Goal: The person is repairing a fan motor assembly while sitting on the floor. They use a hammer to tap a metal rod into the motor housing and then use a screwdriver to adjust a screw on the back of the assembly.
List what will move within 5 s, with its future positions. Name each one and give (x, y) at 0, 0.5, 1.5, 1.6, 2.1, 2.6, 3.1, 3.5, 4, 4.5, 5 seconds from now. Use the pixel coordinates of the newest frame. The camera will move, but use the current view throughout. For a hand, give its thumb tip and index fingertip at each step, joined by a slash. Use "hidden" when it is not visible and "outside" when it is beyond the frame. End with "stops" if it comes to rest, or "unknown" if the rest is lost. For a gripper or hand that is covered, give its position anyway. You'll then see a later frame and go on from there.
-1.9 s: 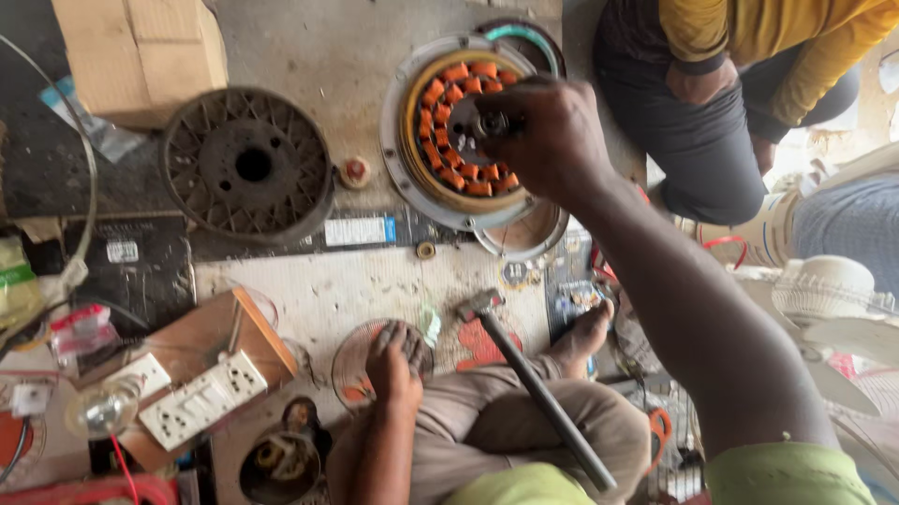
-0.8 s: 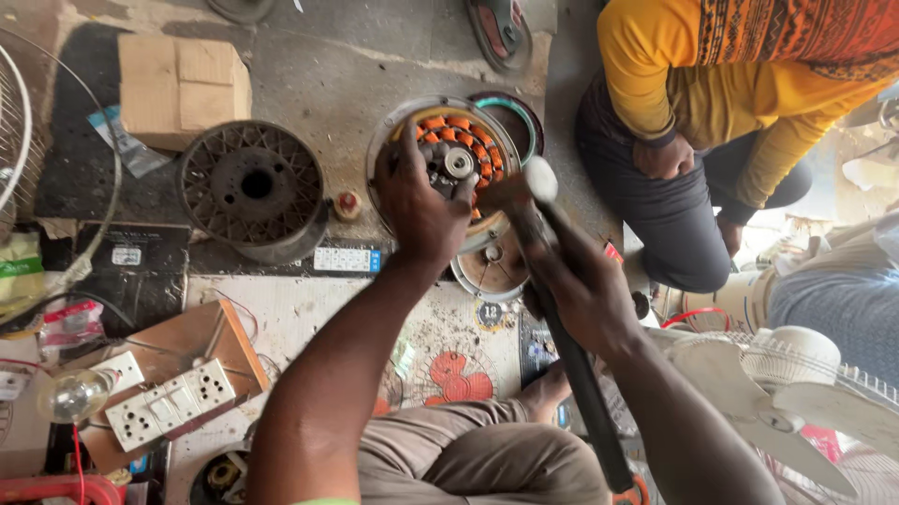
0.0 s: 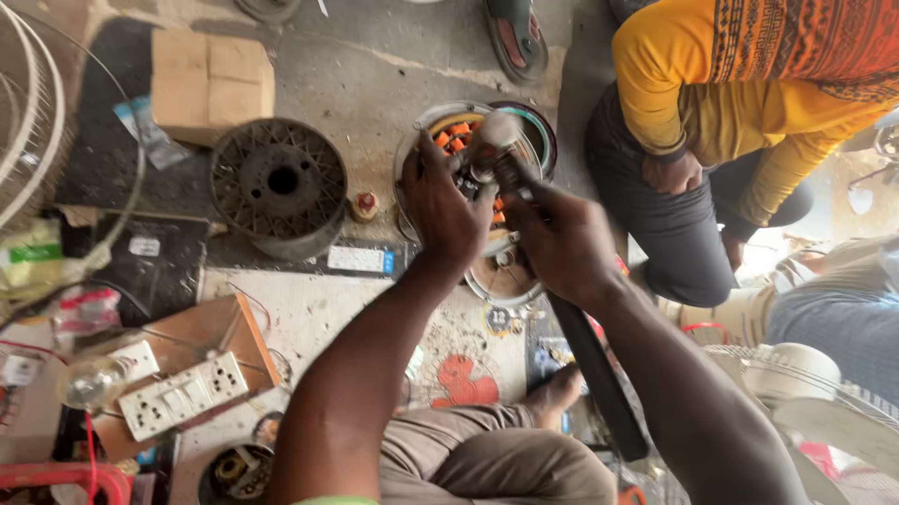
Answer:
hammer with dark handle: (562, 288) (586, 240) (552, 285) (578, 290) (589, 281) (571, 298) (601, 215) (630, 175) (596, 235) (552, 266) (576, 288)
left hand: (484, 183)/(424, 127) (491, 187)/(429, 128) (493, 190)/(441, 132) (491, 188)/(441, 131) (492, 188)/(445, 127) (490, 180)/(454, 121) (515, 216)/(467, 127) (520, 217)/(449, 124) (515, 209)/(447, 116) (497, 215)/(463, 128) (499, 203)/(439, 112)
right hand: (523, 209)/(519, 211) (573, 184)/(558, 201) (538, 207)/(527, 191) (535, 204)/(529, 187) (546, 191)/(537, 200) (532, 210)/(529, 224) (585, 203)/(568, 201) (618, 187)/(596, 185) (559, 220)/(552, 210) (520, 207)/(518, 195) (523, 201)/(513, 213)

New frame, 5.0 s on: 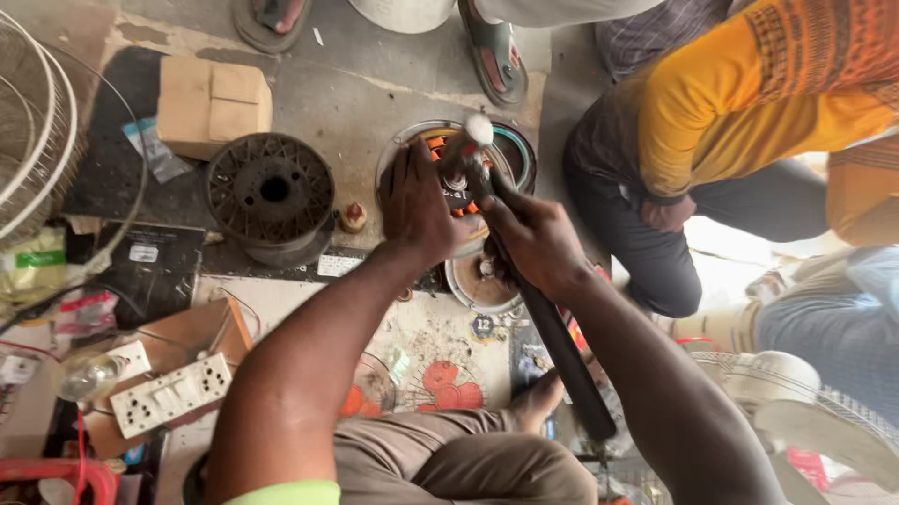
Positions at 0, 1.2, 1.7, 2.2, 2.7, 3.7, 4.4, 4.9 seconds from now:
hammer with dark handle: (531, 281) (577, 169) (564, 379) (461, 428) (461, 435) (472, 395) (480, 394) (433, 397)
metal rod: hidden hidden hidden hidden hidden hidden outside (152, 477)
left hand: (472, 214)/(414, 132) (483, 228)/(418, 146) (480, 215)/(444, 160) (472, 226)/(435, 208) (469, 233)/(429, 207) (68, 468)/(61, 461) outside outside
right hand: (487, 208)/(481, 220) (541, 201)/(532, 200) (549, 327)/(535, 344) (440, 429)/(443, 390) (443, 318)/(453, 309) (423, 367)/(425, 349) (427, 355)/(435, 348) (384, 392)/(385, 354)

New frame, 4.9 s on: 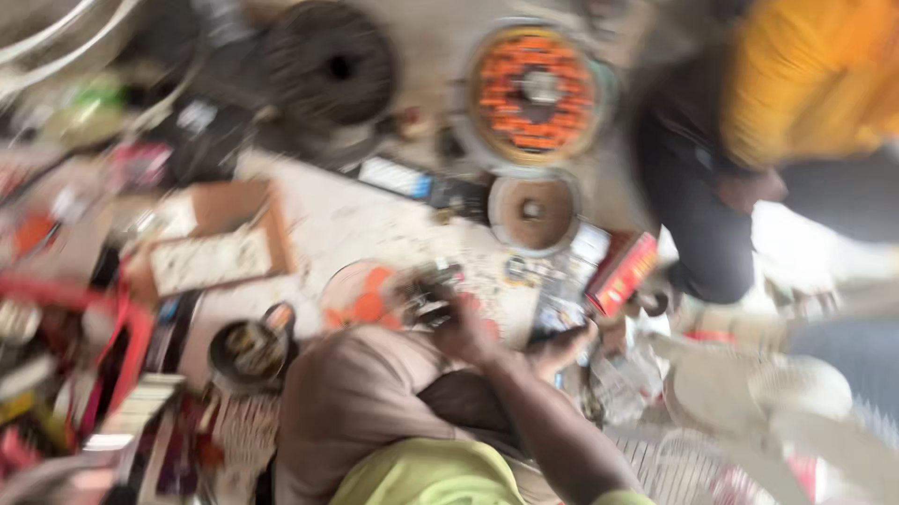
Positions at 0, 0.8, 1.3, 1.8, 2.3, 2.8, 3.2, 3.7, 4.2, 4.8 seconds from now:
hammer with dark handle: (457, 330) (465, 344) (460, 351) (461, 354) (510, 368) (772, 135) (857, 238) outside (727, 222) outside
metal rod: (182, 340) (420, 88) (526, 45) (533, 66) (541, 70) (553, 80) (558, 88) (554, 78) stops
left hand: (157, 420)/(136, 405) (472, 133)/(465, 120) (537, 81)/(534, 59) (539, 93)/(545, 69) (540, 97)/(552, 71) (550, 98)/(565, 62) (545, 101)/(559, 70) (549, 94)/(566, 60) (544, 92)/(553, 74) (541, 95)/(556, 62)
right hand: (408, 315)/(415, 279) (458, 308)/(466, 290) (430, 324)/(436, 312) (428, 323)/(435, 313) (488, 338)/(481, 322) (713, 167)/(765, 84) (734, 151)/(735, 138) (793, 172)/(823, 112) (674, 243)/(690, 172) (846, 171)/outside

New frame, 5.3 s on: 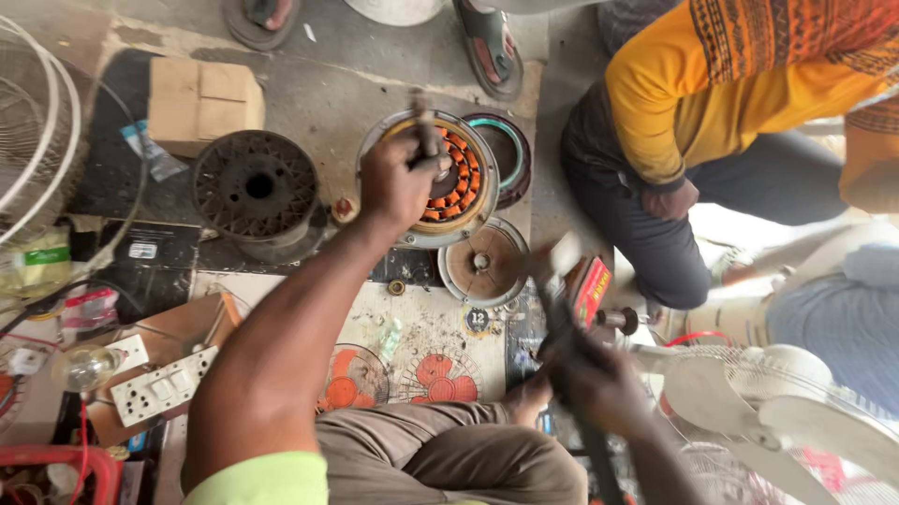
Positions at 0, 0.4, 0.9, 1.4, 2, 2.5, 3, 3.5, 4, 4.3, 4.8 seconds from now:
hammer with dark handle: (576, 365) (448, 421) (453, 426) (453, 426) (453, 426) (453, 426) (453, 426) (453, 426) (537, 388) (526, 222) (518, 276)
round cream motor cover with gold rim: (483, 262) (483, 262) (482, 261) (537, 324) (466, 313) (423, 169) stops
left hand: (443, 157)/(439, 150) (138, 462)/(132, 467) outside (383, 389)/(381, 357) (411, 323)/(397, 299) (390, 172)/(356, 187) (395, 182)/(356, 190) (452, 210)/(409, 146) (453, 208)/(411, 145) (453, 205)/(413, 138) (446, 205)/(416, 143)
right hand: (565, 348)/(552, 338) (430, 396)/(430, 366) (456, 308)/(459, 293) (598, 328)/(580, 315) (537, 310)/(525, 310) (487, 166)/(489, 166) (489, 170)/(490, 175) (447, 272)/(461, 275) (516, 320)/(516, 308) (490, 215)/(494, 175) (466, 188)/(463, 183)

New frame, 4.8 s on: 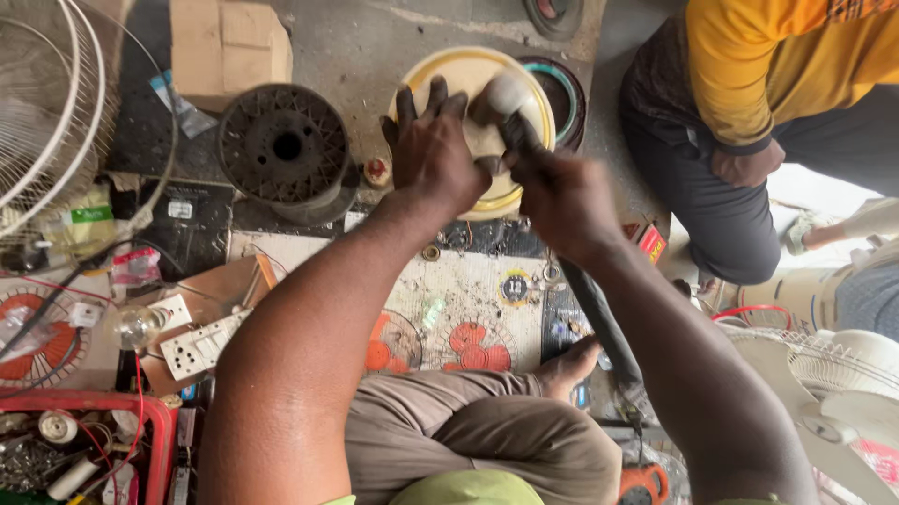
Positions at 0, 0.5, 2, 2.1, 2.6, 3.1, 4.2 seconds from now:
hammer with dark handle: (569, 260) (574, 241) (541, 302) stops
fan motor with orange coils and cream housing: hidden hidden (460, 155) (460, 151) (473, 281) (442, 353) (438, 357)
round cream motor cover with gold rim: (472, 133) (470, 134) (462, 142) (462, 140) (472, 331) (443, 394) hidden
left hand: (489, 169)/(458, 96) (499, 164)/(457, 92) (425, 126)/(404, 115) (419, 129)/(415, 123) (379, 238)/(393, 236) (433, 339)/(403, 318) (437, 346)/(392, 323)
right hand: (514, 152)/(510, 146) (514, 157)/(513, 145) (546, 165)/(532, 159) (517, 154)/(520, 139) (595, 221)/(558, 239) (471, 325)/(471, 305) (449, 310)/(467, 291)

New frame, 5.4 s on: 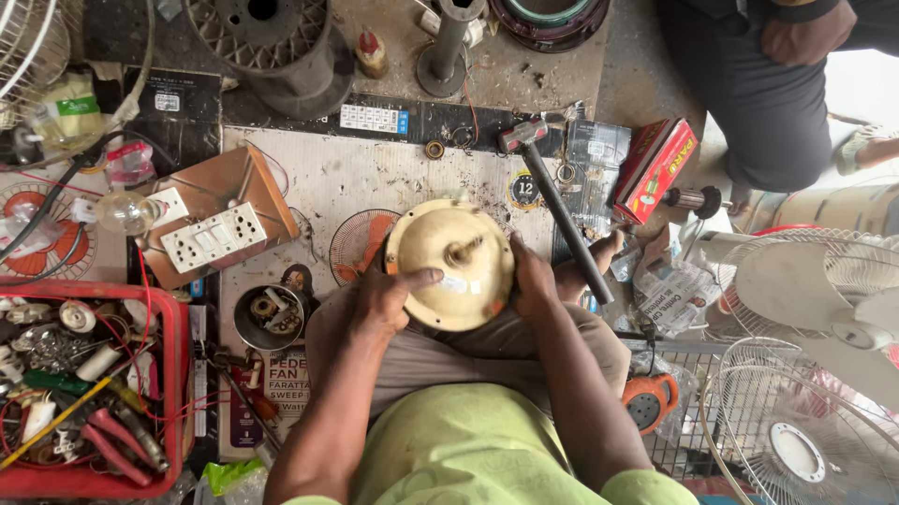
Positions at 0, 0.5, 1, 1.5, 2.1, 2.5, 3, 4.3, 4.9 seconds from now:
fan motor with orange coils and cream housing: (449, 264) (440, 273) (418, 245) (444, 200) (442, 195) (442, 195) (442, 195) (435, 213) (430, 218)
yellow-handled screwdriver: (126, 394) (126, 394) (126, 394) (126, 394) (126, 394) (119, 385) (15, 455) (533, 228) (513, 242)
left hand: (437, 281)/(425, 232) (421, 312)/(412, 240) (398, 233)/(370, 215) (425, 200)/(408, 181) (158, 394)/(147, 392) (156, 381)/(151, 383) (53, 436)/(43, 440) (469, 241)/(394, 192) (463, 222)/(428, 176)
right hand: (516, 232)/(500, 238) (514, 257)/(494, 249) (469, 257)/(469, 261) (469, 231)/(472, 215) (585, 197)/(587, 193) (588, 217)/(589, 210) (568, 182)/(576, 163) (520, 233)/(529, 220) (497, 245)/(504, 230)

